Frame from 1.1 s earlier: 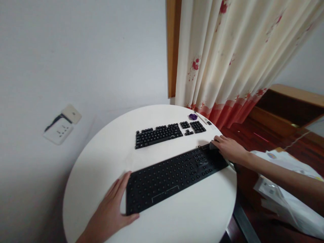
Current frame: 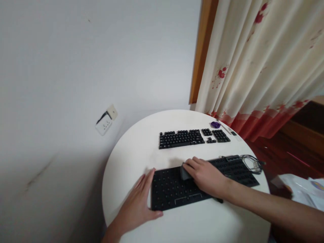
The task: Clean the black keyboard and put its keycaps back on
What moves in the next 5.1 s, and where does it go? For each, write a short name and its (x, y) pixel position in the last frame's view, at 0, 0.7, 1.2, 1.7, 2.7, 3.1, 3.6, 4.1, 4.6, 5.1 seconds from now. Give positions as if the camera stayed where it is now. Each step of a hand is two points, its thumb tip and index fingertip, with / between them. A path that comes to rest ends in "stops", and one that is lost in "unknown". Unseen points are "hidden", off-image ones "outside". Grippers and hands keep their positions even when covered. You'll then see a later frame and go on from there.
grey cleaning brush with black handle: (192, 173) (177, 181) (165, 183) (189, 178) (183, 179) (188, 177) (186, 178) (195, 175) (197, 176) (199, 175)
left hand: (156, 209)/(154, 170) (159, 216)/(151, 170) (158, 218)/(149, 171) (157, 216)/(152, 171) (157, 214)/(154, 170) (158, 214)/(154, 170) (156, 211)/(154, 170) (157, 210)/(154, 170) (156, 210)/(154, 170) (156, 208)/(154, 170)
right hand: (194, 174)/(184, 169) (170, 187)/(167, 183) (156, 191)/(152, 182) (186, 182)/(179, 178) (177, 183)/(173, 178) (183, 181)/(177, 177) (180, 182)/(176, 178) (192, 178)/(184, 174) (195, 179)/(187, 175) (198, 177)/(190, 173)

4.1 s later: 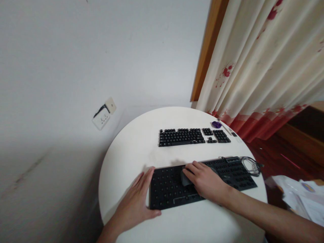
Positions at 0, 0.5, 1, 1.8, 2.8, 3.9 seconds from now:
grey cleaning brush with black handle: (195, 176) (197, 176) (199, 176) (227, 173) (248, 168) (238, 168)
left hand: (155, 209)/(153, 169) (154, 209)/(153, 169) (154, 207)/(154, 169) (153, 205)/(154, 169) (153, 204)/(154, 169) (152, 201)/(154, 168)
right hand: (192, 179)/(184, 174) (195, 179)/(186, 175) (199, 178)/(190, 173) (229, 174)/(216, 168) (255, 174)/(236, 165) (244, 175)/(227, 164)

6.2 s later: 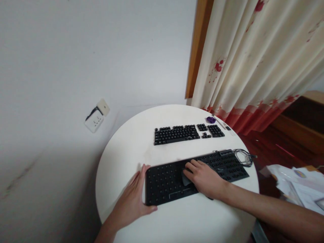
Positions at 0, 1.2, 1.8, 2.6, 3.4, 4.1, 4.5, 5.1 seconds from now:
grey cleaning brush with black handle: (194, 175) (206, 173) (236, 167) (244, 164) (241, 162) (161, 190) (185, 185) (181, 184)
left hand: (153, 204)/(144, 166) (150, 202)/(147, 166) (150, 199)/(147, 166) (150, 198)/(148, 165) (151, 201)/(148, 167) (153, 211)/(147, 169) (153, 209)/(147, 168) (152, 207)/(146, 167)
right hand: (191, 178)/(188, 176) (204, 175)/(198, 171) (240, 167)/(226, 162) (249, 167)/(234, 159) (249, 168)/(237, 160) (151, 200)/(151, 196) (181, 191)/(174, 186) (173, 191)/(169, 186)

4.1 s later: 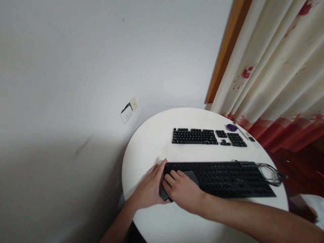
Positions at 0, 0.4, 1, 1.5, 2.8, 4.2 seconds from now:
grey cleaning brush with black handle: (177, 184) (201, 185) (197, 183) (221, 186) (276, 182) (211, 178)
left hand: (167, 201)/(167, 161) (167, 200)/(166, 160) (166, 198)/(166, 159) (166, 195)/(166, 159) (164, 189)/(166, 158) (168, 199)/(166, 161)
right hand: (168, 190)/(167, 186) (196, 190)/(189, 183) (188, 187)/(185, 182) (215, 188)/(205, 179) (286, 193)/(261, 173) (216, 183)/(201, 173)

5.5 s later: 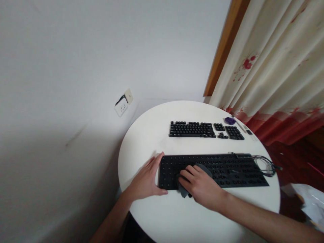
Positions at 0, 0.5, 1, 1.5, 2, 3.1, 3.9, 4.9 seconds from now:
grey cleaning brush with black handle: (193, 180) (184, 179) (212, 182) (192, 180) (198, 182) (188, 180) (209, 177) (242, 182)
left hand: (164, 192)/(163, 154) (162, 189)/(164, 154) (164, 188)/(163, 153) (164, 188)/(163, 154) (164, 190)/(163, 154) (163, 188)/(163, 154) (164, 188)/(164, 154) (163, 184)/(165, 153)
right hand: (186, 186)/(183, 184) (174, 186)/(173, 184) (208, 187)/(203, 185) (181, 186)/(182, 185) (187, 187)/(186, 185) (178, 186)/(177, 184) (202, 180)/(195, 176) (243, 187)/(225, 176)

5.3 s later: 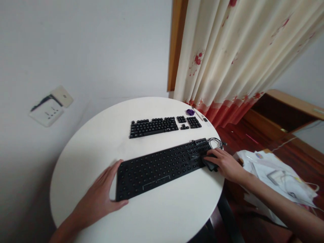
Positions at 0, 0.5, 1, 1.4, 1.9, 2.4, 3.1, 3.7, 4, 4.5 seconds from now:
grey cleaning brush with black handle: (215, 161) (208, 159) (218, 157) (223, 155) (137, 192) (158, 184) (147, 186) (148, 188) (148, 189) (165, 187)
left hand: (124, 195)/(120, 162) (123, 194)/(120, 161) (123, 194)/(120, 162) (124, 199)/(119, 162) (120, 199)/(121, 164) (127, 207)/(121, 164) (128, 209)/(122, 164) stops
right hand: (221, 166)/(204, 160) (214, 165)/(198, 159) (223, 163)/(208, 154) (229, 160)/(216, 151) (124, 205)/(122, 203) (150, 194)/(148, 193) (136, 198)/(132, 196) (138, 200)/(133, 198) (138, 204)/(133, 202) (159, 194)/(148, 195)

